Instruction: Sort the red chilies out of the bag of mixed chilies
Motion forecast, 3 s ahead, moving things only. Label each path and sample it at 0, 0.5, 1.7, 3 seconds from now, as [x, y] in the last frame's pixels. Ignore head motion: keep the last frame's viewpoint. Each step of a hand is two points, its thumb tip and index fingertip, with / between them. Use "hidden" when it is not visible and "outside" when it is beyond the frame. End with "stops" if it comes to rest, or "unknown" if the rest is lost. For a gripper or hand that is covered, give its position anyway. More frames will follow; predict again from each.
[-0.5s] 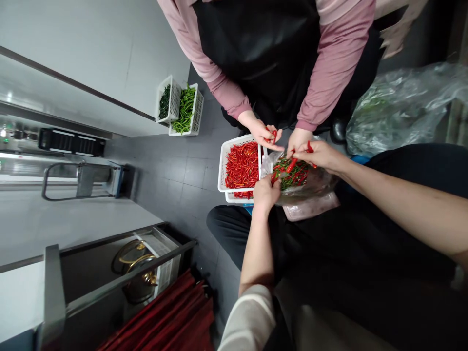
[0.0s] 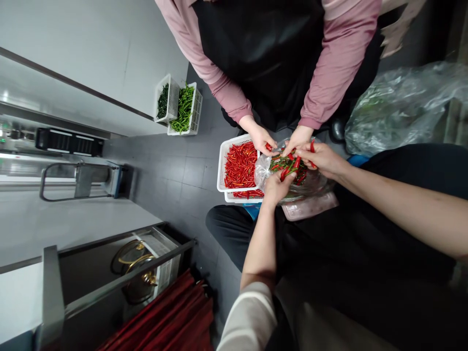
red chili with stem: [283, 175] [281, 160] [279, 164] hidden
left hand: [296, 173]/[297, 173] [289, 162]/[292, 159] [288, 165]/[290, 160] [290, 166]/[288, 173]

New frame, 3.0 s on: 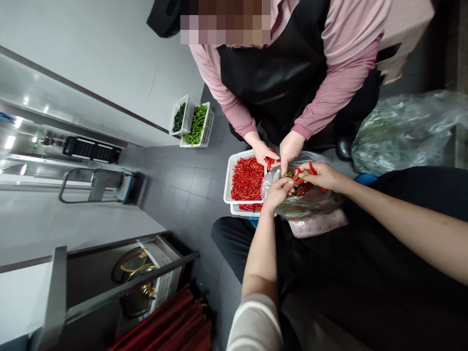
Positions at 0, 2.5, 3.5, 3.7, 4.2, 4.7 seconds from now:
bunch of red chilies: [311, 171] [311, 195] [303, 184] [303, 186] [303, 192] [299, 191]
left hand: [297, 180]/[295, 187] [302, 192]/[299, 189] [296, 178]/[293, 179] [292, 177]/[293, 178] [297, 181]/[296, 183] [292, 184]/[291, 186]
right hand: [298, 177]/[300, 177] [314, 195]/[313, 195] [299, 182]/[307, 187] [300, 186]/[307, 191] [305, 193]/[310, 194] [303, 188]/[304, 190]

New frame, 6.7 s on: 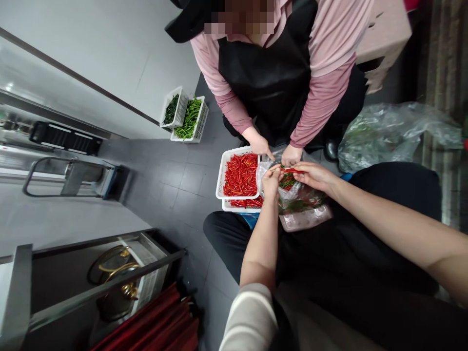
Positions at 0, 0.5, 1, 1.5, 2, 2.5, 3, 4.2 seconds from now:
bunch of red chilies: [295, 173] [292, 167] [309, 170] [313, 170] [297, 173] [291, 174] [288, 181] [302, 180]
left hand: [281, 169]/[281, 166] [285, 170]/[286, 170] [285, 186]/[285, 186] [295, 183]/[291, 178] [290, 180]/[288, 177] [287, 185]/[288, 181] [280, 183]/[283, 188] [275, 184]/[276, 183]
right hand: [292, 167]/[294, 168] [287, 167]/[290, 169] [300, 160]/[303, 162] [301, 166]/[299, 164] [291, 171]/[294, 174] [286, 171]/[292, 176] stops

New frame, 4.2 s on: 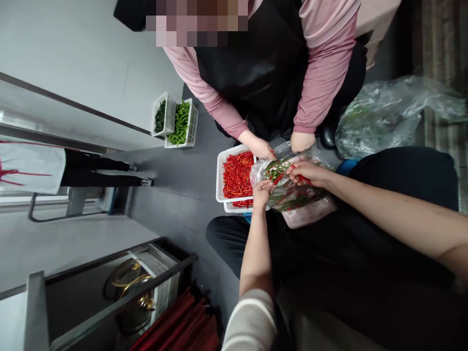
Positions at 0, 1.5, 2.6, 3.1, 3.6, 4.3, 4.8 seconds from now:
bunch of red chilies: [300, 176] [295, 152] [311, 167] hidden hidden hidden hidden
left hand: [273, 183]/[273, 182] [287, 163]/[292, 169] [278, 169]/[282, 169] [285, 204]/[278, 187] [271, 185]/[272, 183] [280, 176]/[282, 171] [283, 180]/[287, 183]
right hand: [283, 172]/[290, 173] [284, 153]/[291, 156] [301, 159]/[303, 164] [226, 183]/[229, 185] [294, 202]/[295, 204] [277, 180]/[281, 177] [286, 174]/[287, 176]

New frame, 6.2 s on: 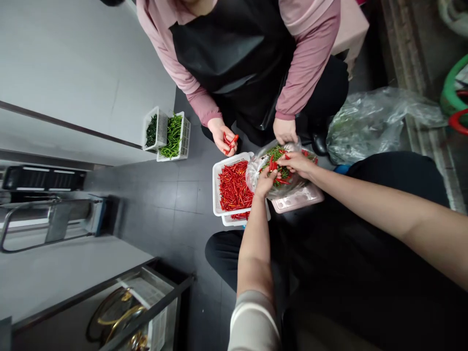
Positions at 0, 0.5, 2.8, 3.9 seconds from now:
bunch of red chilies: [287, 158] [288, 153] [289, 168] [286, 157]
right hand: [275, 162]/[281, 163] [277, 155]/[279, 159] [286, 160]/[289, 160] [276, 160]/[282, 162]

